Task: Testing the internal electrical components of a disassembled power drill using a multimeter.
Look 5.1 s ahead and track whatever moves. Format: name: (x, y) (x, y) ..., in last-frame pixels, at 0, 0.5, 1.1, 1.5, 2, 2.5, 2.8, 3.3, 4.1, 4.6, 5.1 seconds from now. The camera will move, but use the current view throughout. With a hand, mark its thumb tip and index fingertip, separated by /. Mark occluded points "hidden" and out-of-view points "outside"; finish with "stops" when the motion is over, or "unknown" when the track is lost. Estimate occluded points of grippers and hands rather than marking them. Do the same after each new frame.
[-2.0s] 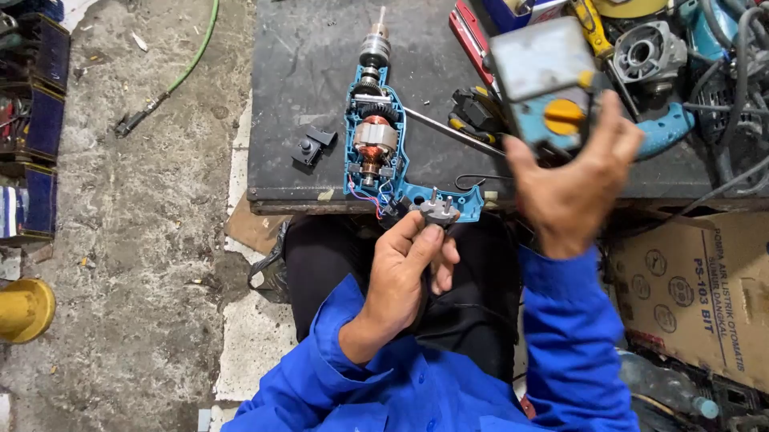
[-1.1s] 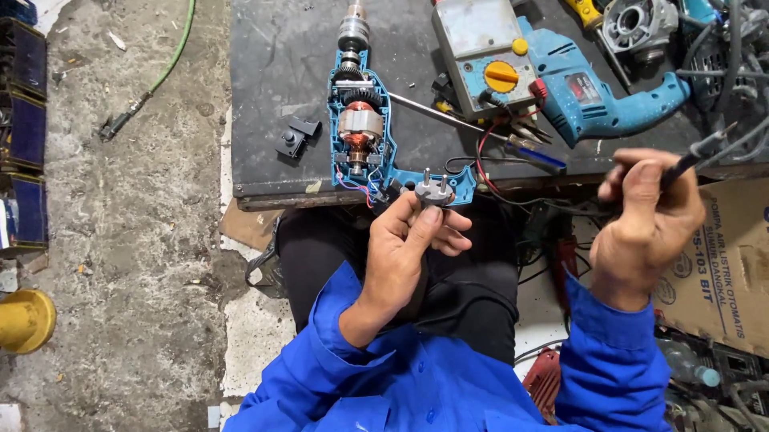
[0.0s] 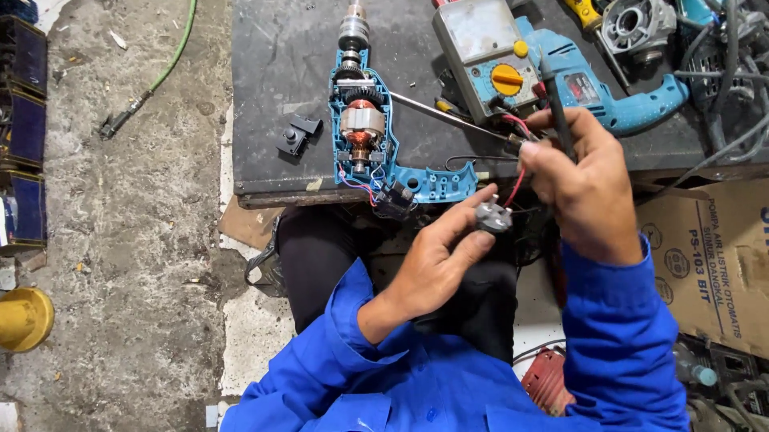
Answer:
grey two-pin power plug: (493, 217) (475, 185) (484, 163) (452, 154) (458, 158) (482, 203) (487, 213) (460, 243) (383, 245) (382, 242) (381, 238)
black test probe: (558, 110) (595, 100) (593, 207) (540, 163) (512, 137) (536, 154) (538, 146) (594, 165) (482, 232) (424, 252) (421, 251)
red test probe: hidden hidden hidden hidden (642, 229) (681, 208) (581, 183) (614, 170) (526, 201) (462, 224) (471, 214)
left hand: (487, 236)/(502, 218) (475, 206)/(493, 188) (480, 182)/(509, 177) (451, 173)/(476, 165) (455, 179)/(477, 173) (481, 222)/(495, 208) (488, 232)/(498, 221) (467, 259)/(467, 230) (379, 254)/(370, 239) (383, 255)/(391, 241) (381, 250)/(387, 244)
right hand: (526, 148)/(532, 127) (570, 140)/(562, 153) (505, 255)/(472, 206) (531, 219)/(528, 212) (645, 223)/(644, 223) (656, 258)/(690, 181) (597, 170)/(570, 141) (589, 202)/(601, 161) (506, 246)/(506, 217) (452, 260)/(444, 239) (473, 245)/(451, 227)

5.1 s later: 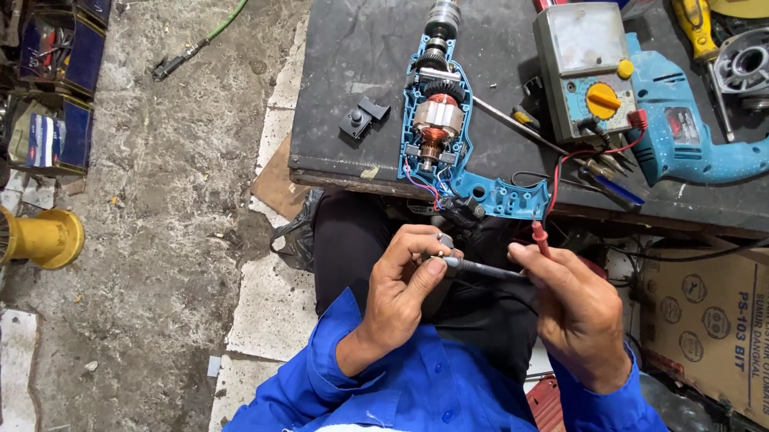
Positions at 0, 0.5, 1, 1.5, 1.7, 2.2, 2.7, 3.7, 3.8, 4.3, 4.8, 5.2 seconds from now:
grey two-pin power plug: (442, 247) (449, 254) (454, 255) (454, 261) (448, 259) (428, 263) (439, 254) stops
black test probe: (481, 269) (492, 279) (483, 279) (477, 283) (471, 281) (455, 279) (468, 271) stops
red test probe: (542, 240) (545, 242) (490, 251) (477, 257) (471, 256) (452, 256) (471, 251) (458, 253) stops
black wired trigger switch: (461, 211) (461, 211) (461, 211) (461, 211) (461, 211) (461, 211) (473, 189) (478, 198) stops
left hand: (440, 260)/(447, 255) (450, 269)/(457, 262) (451, 271)/(459, 266) (453, 275)/(461, 270) (446, 274)/(454, 269) (427, 275)/(432, 272) (434, 263)/(441, 260) (425, 265)/(431, 262) stops
right hand: (535, 272)/(517, 250) (550, 268)/(569, 226) (509, 268)/(501, 243) (495, 274)/(484, 250) (487, 274)/(477, 247) (449, 241)/(478, 206) (470, 195)/(478, 168) (451, 204)/(500, 157) (450, 200)/(501, 159) (455, 197)/(500, 162) (455, 195)/(498, 159) (451, 204)/(503, 149)

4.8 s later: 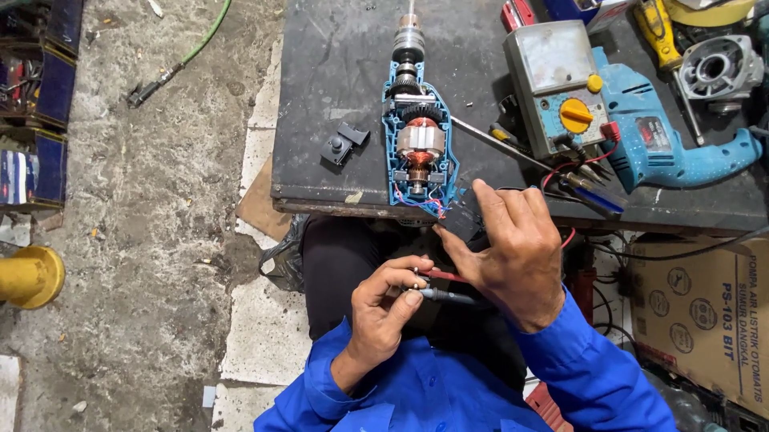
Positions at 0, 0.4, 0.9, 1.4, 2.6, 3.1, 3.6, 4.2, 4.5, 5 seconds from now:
grey two-pin power plug: (421, 280) (421, 281) (425, 283) (426, 285) (438, 294) (447, 296) (444, 291) (448, 291) (444, 288) (427, 282)
black test probe: (452, 296) (453, 298) (458, 300) (458, 301) (454, 311) (462, 310) (474, 311) (472, 313) (466, 308) (462, 306)
red test probe: (446, 275) (449, 277) (454, 278) (455, 279) (466, 304) (477, 305) (486, 282) (473, 284) (471, 282) (455, 276)
left hand: (418, 292)/(422, 288) (420, 293)/(424, 288) (423, 296)/(427, 290) (425, 298)/(429, 293) (437, 308)/(442, 299) (444, 311)/(458, 296) (444, 305)/(454, 299) (450, 304)/(458, 297) (445, 300)/(455, 293) (428, 294)/(437, 287)
right hand: (439, 221)/(478, 183) (436, 228)/(483, 174) (444, 226)/(493, 172) (439, 225)/(487, 205) (471, 325)/(474, 315) (478, 322)/(484, 309) (492, 297)/(489, 279) (489, 296)/(482, 274) (484, 292)/(480, 259) (445, 235)/(480, 187)

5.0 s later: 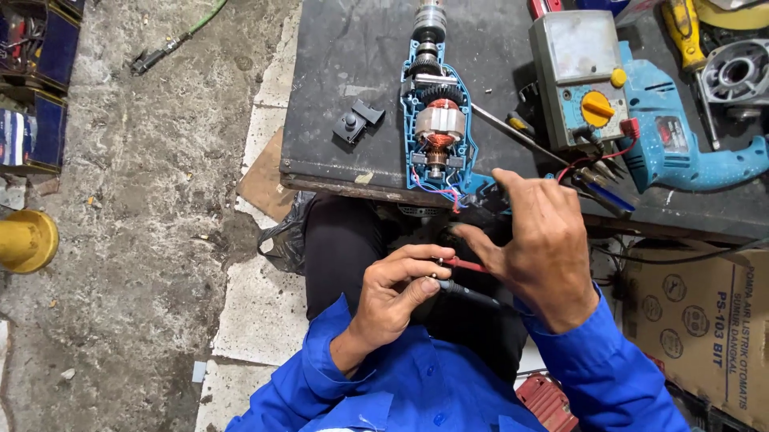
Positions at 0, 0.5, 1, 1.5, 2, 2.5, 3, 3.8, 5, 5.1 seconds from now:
grey two-pin power plug: (437, 269) (437, 266) (464, 259) (466, 256) (459, 256) (459, 251) (448, 252) (436, 253) (455, 251) (457, 252)
black test probe: (471, 294) (478, 293) (500, 292) (501, 292) (498, 291) (498, 290) (492, 291) (478, 287) (492, 286) (494, 286)
red test probe: (466, 264) (477, 265) (503, 261) (513, 267) (509, 267) (509, 264) (500, 266) (477, 262) (494, 261) (497, 263)
left hand: (437, 280)/(447, 274) (437, 277)/(447, 272) (463, 272)/(472, 265) (462, 269)/(476, 263) (454, 266)/(466, 262) (450, 263)/(466, 258) (441, 263)/(453, 257) (432, 264)/(441, 256) (453, 263)/(463, 258) (456, 263)/(466, 259)
right hand: (457, 222)/(498, 175) (471, 217)/(494, 155) (513, 206)/(494, 163) (508, 224)/(499, 163) (509, 212)/(503, 163) (515, 217)/(500, 173) (479, 247)/(503, 165) (464, 213)/(505, 165) (502, 186)/(483, 177) (497, 181)/(486, 189)

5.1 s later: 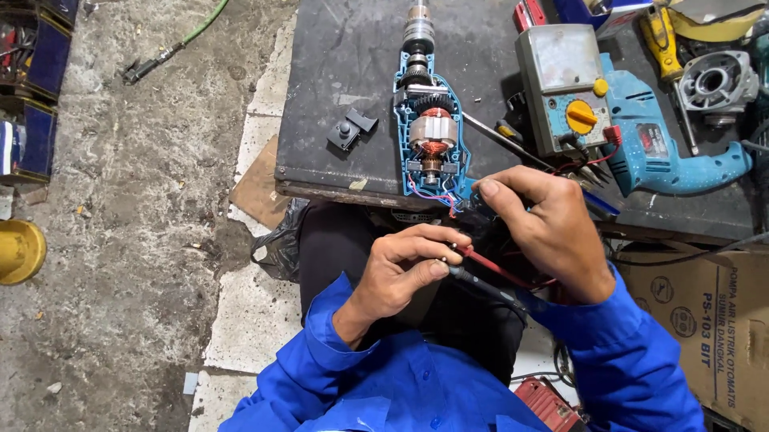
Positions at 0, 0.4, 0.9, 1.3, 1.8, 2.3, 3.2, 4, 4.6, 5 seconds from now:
grey two-pin power plug: (449, 254) (449, 241) (447, 242) (432, 258) stops
black test probe: (485, 287) (477, 266) (479, 270) (469, 287) stops
red test probe: (488, 264) (486, 249) (481, 249) (466, 264) (470, 268) stops
black wired trigger switch: (477, 220) (478, 216) (479, 204) stops
left hand: (449, 265)/(458, 261) (450, 254)/(457, 246) (446, 255)/(455, 249) (429, 268)/(439, 262) (430, 271)/(440, 265) stops
right hand: (486, 185)/(477, 193) (483, 183)/(478, 193) (472, 221)/(490, 170) (459, 225)/(497, 163) (458, 218)/(501, 168) (457, 215)/(502, 171) (456, 216)/(495, 175) (456, 216)/(502, 167) (455, 215)/(497, 173) (455, 215)/(495, 174)

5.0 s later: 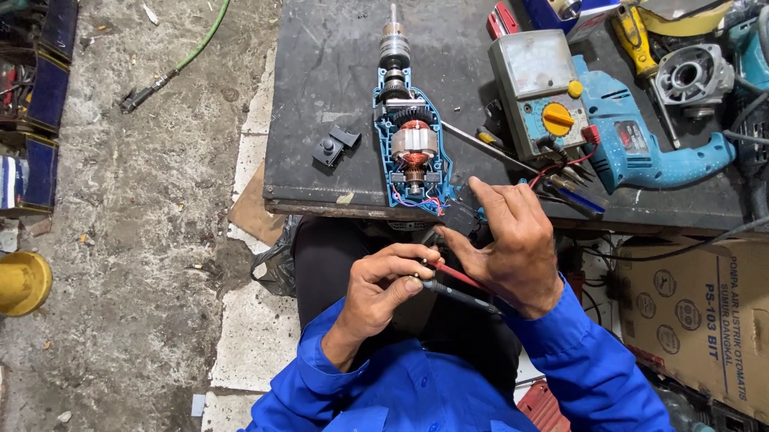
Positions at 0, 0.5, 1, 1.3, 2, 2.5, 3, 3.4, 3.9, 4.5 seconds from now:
grey two-pin power plug: (422, 270) (422, 270) (427, 269) (446, 260) (451, 254) (444, 259) (433, 271) stops
black test probe: (460, 296) (460, 297) (465, 298) (479, 289) (483, 281) (477, 287) (468, 299) stops
red test probe: (458, 275) (458, 275) (464, 275) (481, 267) (486, 263) (478, 268) (464, 276) stops
left hand: (421, 279)/(429, 273) (422, 280)/(430, 273) (428, 282)/(435, 276) (446, 270)/(454, 266) (451, 264)/(459, 259) (443, 270)/(451, 265) (432, 283)/(441, 274) stops
right hand: (438, 224)/(473, 181) (439, 225)/(474, 181) (449, 231)/(476, 170) (467, 206)/(459, 177) (467, 203)/(457, 184) (467, 235)/(478, 173) (453, 233)/(480, 184) (441, 234)/(480, 173) (440, 228)/(481, 178) (442, 225)/(472, 187)

